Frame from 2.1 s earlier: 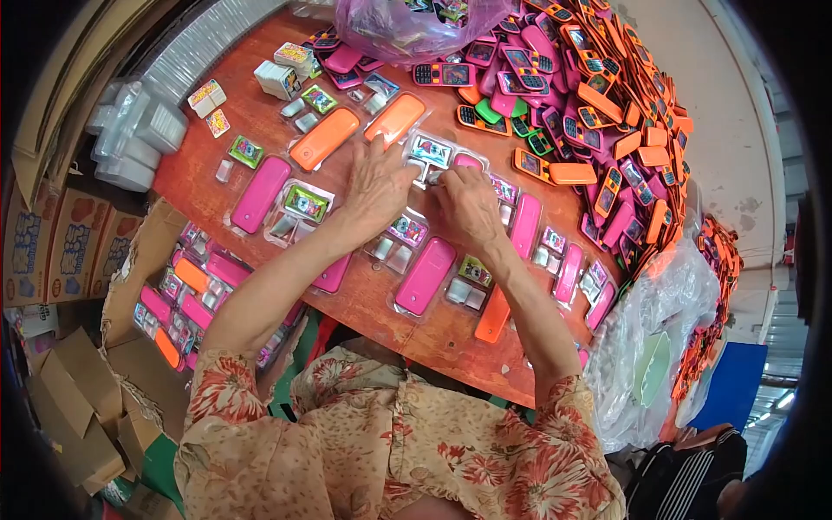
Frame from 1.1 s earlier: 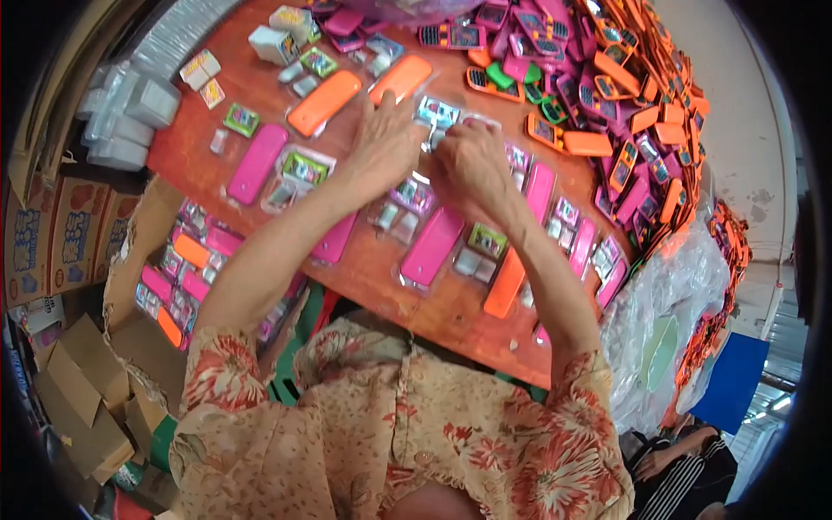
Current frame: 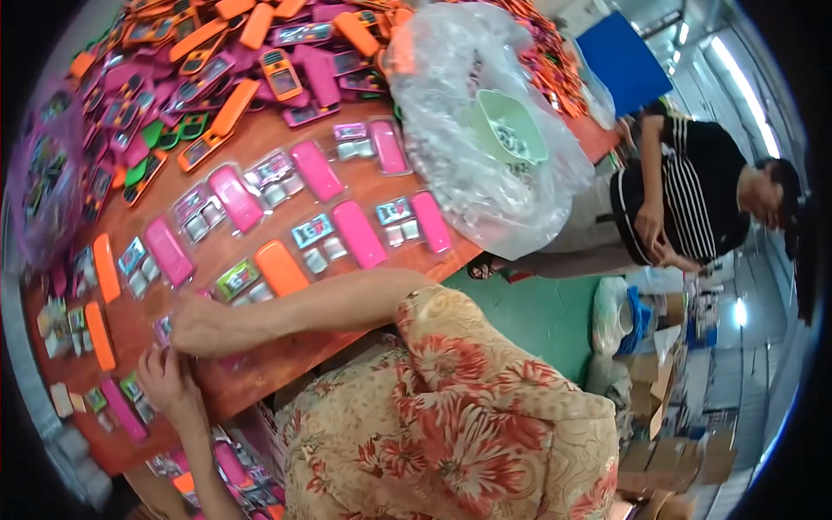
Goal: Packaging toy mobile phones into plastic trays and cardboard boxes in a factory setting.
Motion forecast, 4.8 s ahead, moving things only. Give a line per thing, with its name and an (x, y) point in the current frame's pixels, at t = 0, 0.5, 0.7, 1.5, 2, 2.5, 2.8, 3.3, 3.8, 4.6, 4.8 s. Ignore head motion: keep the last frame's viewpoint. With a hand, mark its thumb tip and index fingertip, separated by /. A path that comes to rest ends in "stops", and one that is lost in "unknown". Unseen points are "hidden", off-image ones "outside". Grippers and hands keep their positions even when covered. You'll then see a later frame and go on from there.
left hand: (180, 364)/(171, 349) (187, 366)/(177, 354) (191, 360)/(180, 349) (166, 414)/(154, 408) (149, 409)/(136, 407) (145, 421)/(125, 419) (157, 418)/(134, 416) (169, 410)/(145, 410) (152, 431)/(141, 430) (128, 416)/(121, 412) (128, 437)/(118, 437)
right hand: (192, 349)/(196, 342) (196, 355)/(199, 344) (192, 353)/(193, 347) (165, 381)/(159, 379) (149, 404)/(150, 398) (139, 419)/(139, 413) (152, 424)/(147, 418) (164, 398)/(160, 392) (117, 414)/(112, 413) (300, 108)/(294, 104) (403, 60)/(398, 56)

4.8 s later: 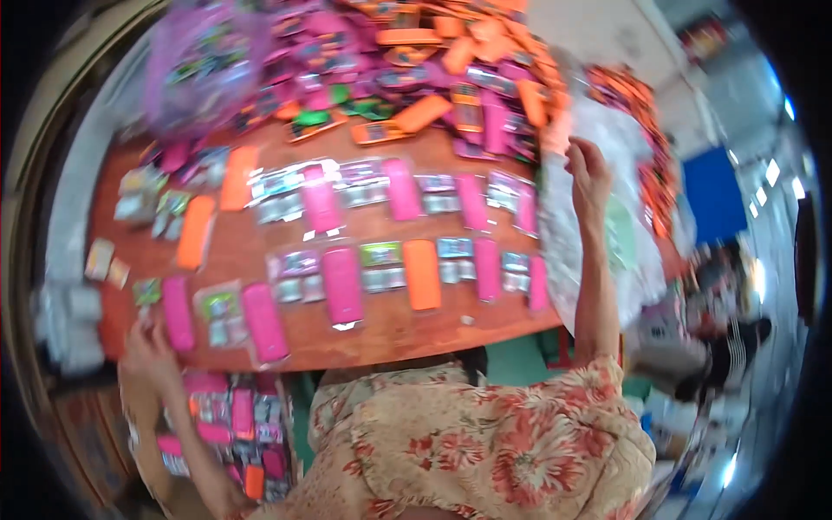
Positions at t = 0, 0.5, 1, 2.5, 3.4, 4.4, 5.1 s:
left hand: (156, 328)/(144, 322) (145, 311)/(134, 301) (151, 330)/(140, 321) (166, 257)/(161, 239) (179, 227)/(182, 222) (178, 232)/(183, 223) (179, 222)/(179, 218)
right hand: (575, 149)/(571, 143) (624, 225)/(624, 221) (647, 183)/(648, 175) (220, 159)/(219, 155) (225, 151)/(224, 153) (240, 164)/(234, 163) (194, 218)/(195, 217)

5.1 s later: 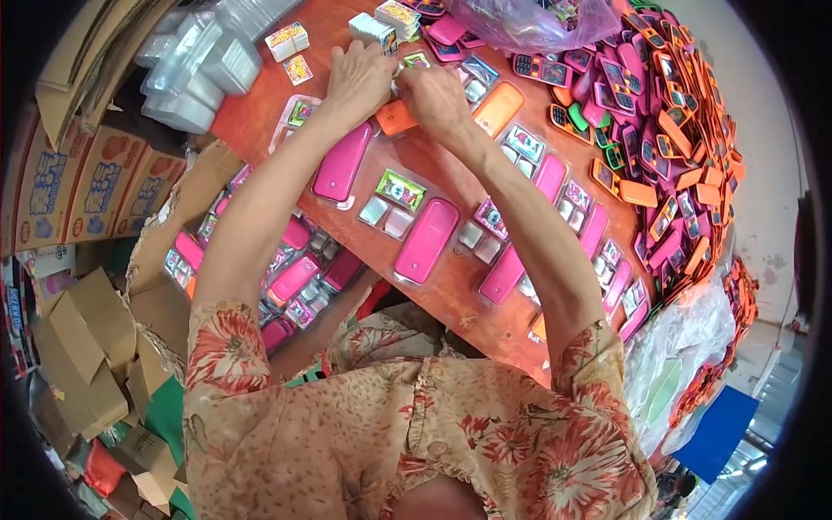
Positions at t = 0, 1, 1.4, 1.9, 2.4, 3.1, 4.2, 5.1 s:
pink toy phone tray with blue card: hidden (584, 356) (576, 352) (583, 381) (568, 318) (569, 351) (571, 344) (453, 290)
pink toy phone tray with blue card: hidden (585, 338) (585, 338) (585, 338) hidden hidden (568, 363) (466, 333)
left hand: (391, 78)/(391, 75) (541, 317)/(557, 309) (542, 317)/(553, 309) (564, 313)/(577, 303) (556, 299)/(578, 277) (563, 336)/(595, 315) (566, 336)/(566, 327) (433, 320)/(436, 286)
right hand: (414, 89)/(414, 89) (600, 371)/(607, 371) (583, 372)/(591, 368) (591, 395)/(592, 394) (579, 337)/(585, 336) (580, 368)/(582, 361) (581, 362)/(583, 349) (499, 312)/(503, 288)

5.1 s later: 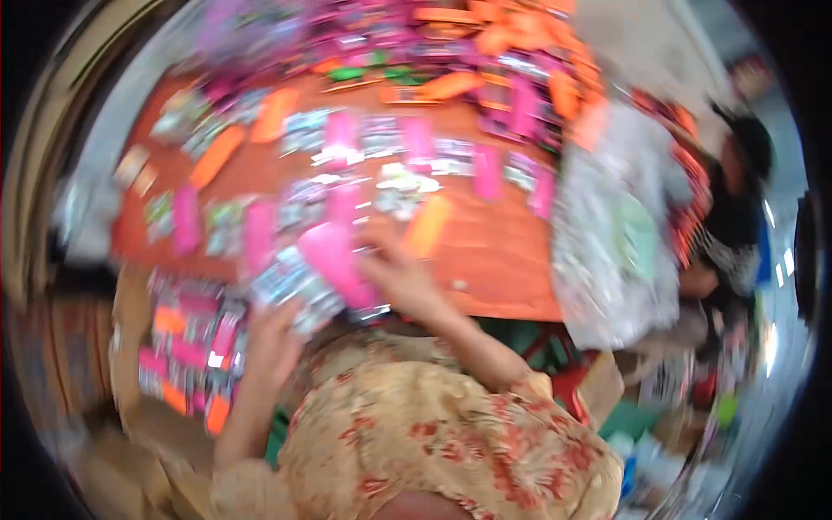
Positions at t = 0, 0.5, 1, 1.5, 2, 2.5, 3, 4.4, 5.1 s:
pink toy phone tray with blue card: (312, 270) (247, 322) (262, 367) (204, 369) (228, 330) (217, 302) hidden hidden hidden
orange toy phone tray with green card: (413, 212) (413, 212) (413, 212) (413, 212) (413, 212) (413, 212) (413, 212) (349, 220) (400, 229)
left hand: (300, 301)/(298, 275) (238, 351)/(239, 334) (252, 382)/(250, 364) (203, 387)/(201, 376) (213, 336)/(213, 320) (242, 306)/(234, 299) (232, 315)/(217, 308) (312, 245)/(301, 219) (371, 234)/(366, 229)
right hand: (362, 265)/(358, 244) (280, 308)/(276, 286) (291, 348)/(280, 329) (309, 330)/(302, 324) (313, 338)/(308, 334) (325, 339)/(321, 335) (454, 249)/(458, 245) (373, 212)/(379, 204) (431, 223)/(427, 209)

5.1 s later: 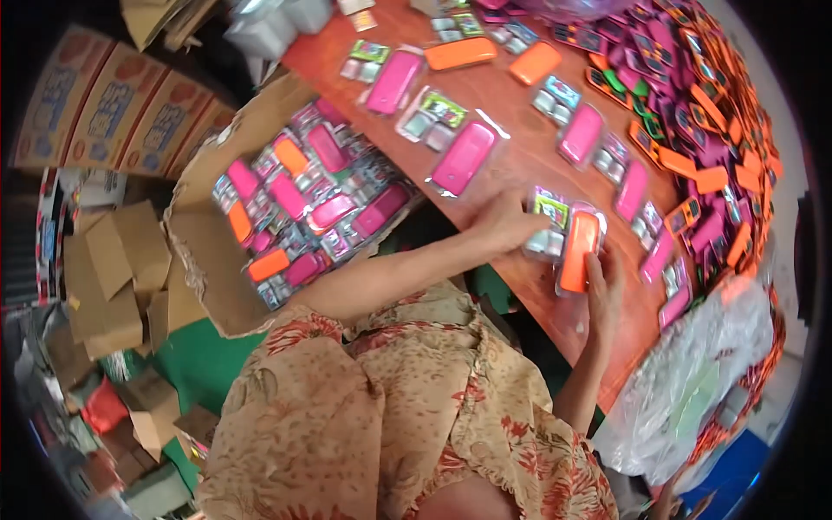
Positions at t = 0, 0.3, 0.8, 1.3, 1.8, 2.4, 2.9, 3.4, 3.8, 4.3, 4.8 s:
orange toy phone tray with green card: (566, 238) (523, 227) (331, 227) (264, 166) (293, 150) (280, 159) stops
pink toy phone tray with green card: (451, 142) (451, 142) (451, 142) (451, 142) (451, 142) (454, 152) (474, 144) (424, 95) (392, 151) (307, 223) (290, 268)
pink toy phone tray with green card: (382, 74) (382, 74) (382, 74) (382, 74) (382, 74) (382, 74) (382, 74) (389, 112) (381, 175) hidden hidden
left hand: (546, 224)/(539, 215) (500, 209)/(494, 194) (300, 223)/(313, 212) (245, 175)/(253, 169) (277, 153)/(271, 156) (263, 157)/(243, 158) (335, 35)/(339, 45) (391, 63)/(373, 80) (365, 137)/(367, 137) (297, 198)/(308, 190) (291, 250)/(288, 231)
right hand: (592, 254)/(596, 239) (560, 247)/(564, 226) (367, 229)/(375, 198) (377, 217)/(375, 204) (395, 271)/(389, 258) (503, 152)/(516, 151) (524, 127)/(523, 135) (465, 71)/(469, 79) (434, 124)/(434, 124) (340, 212)/(354, 199) (375, 249)/(371, 236)

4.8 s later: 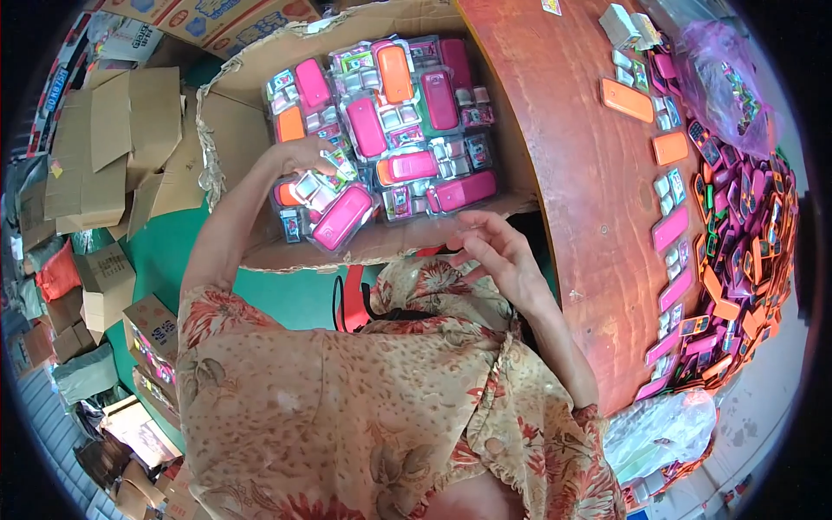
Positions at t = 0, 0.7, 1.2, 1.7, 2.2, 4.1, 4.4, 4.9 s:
orange toy phone tray with green card: (628, 88) (628, 88) (609, 91) (535, 121) (558, 150) hidden hidden hidden
orange toy phone tray with blue card: (668, 134) (668, 134) (668, 134) (609, 140) (633, 165) (289, 200) (277, 205) (294, 206)
left hand: (338, 179)/(337, 154) (348, 187)/(347, 169) (340, 184)/(344, 160) (404, 106)/(409, 93) (563, 90)/(545, 95) (274, 203)/(286, 189) (269, 208)/(279, 197) (277, 211)/(279, 208)
right hand: (470, 240)/(463, 220) (567, 203)/(559, 192) (614, 119)/(626, 109) (627, 160)/(655, 151) (655, 188)/(660, 181) (357, 184)/(354, 148) (372, 230)/(363, 195) (410, 261)/(403, 235)

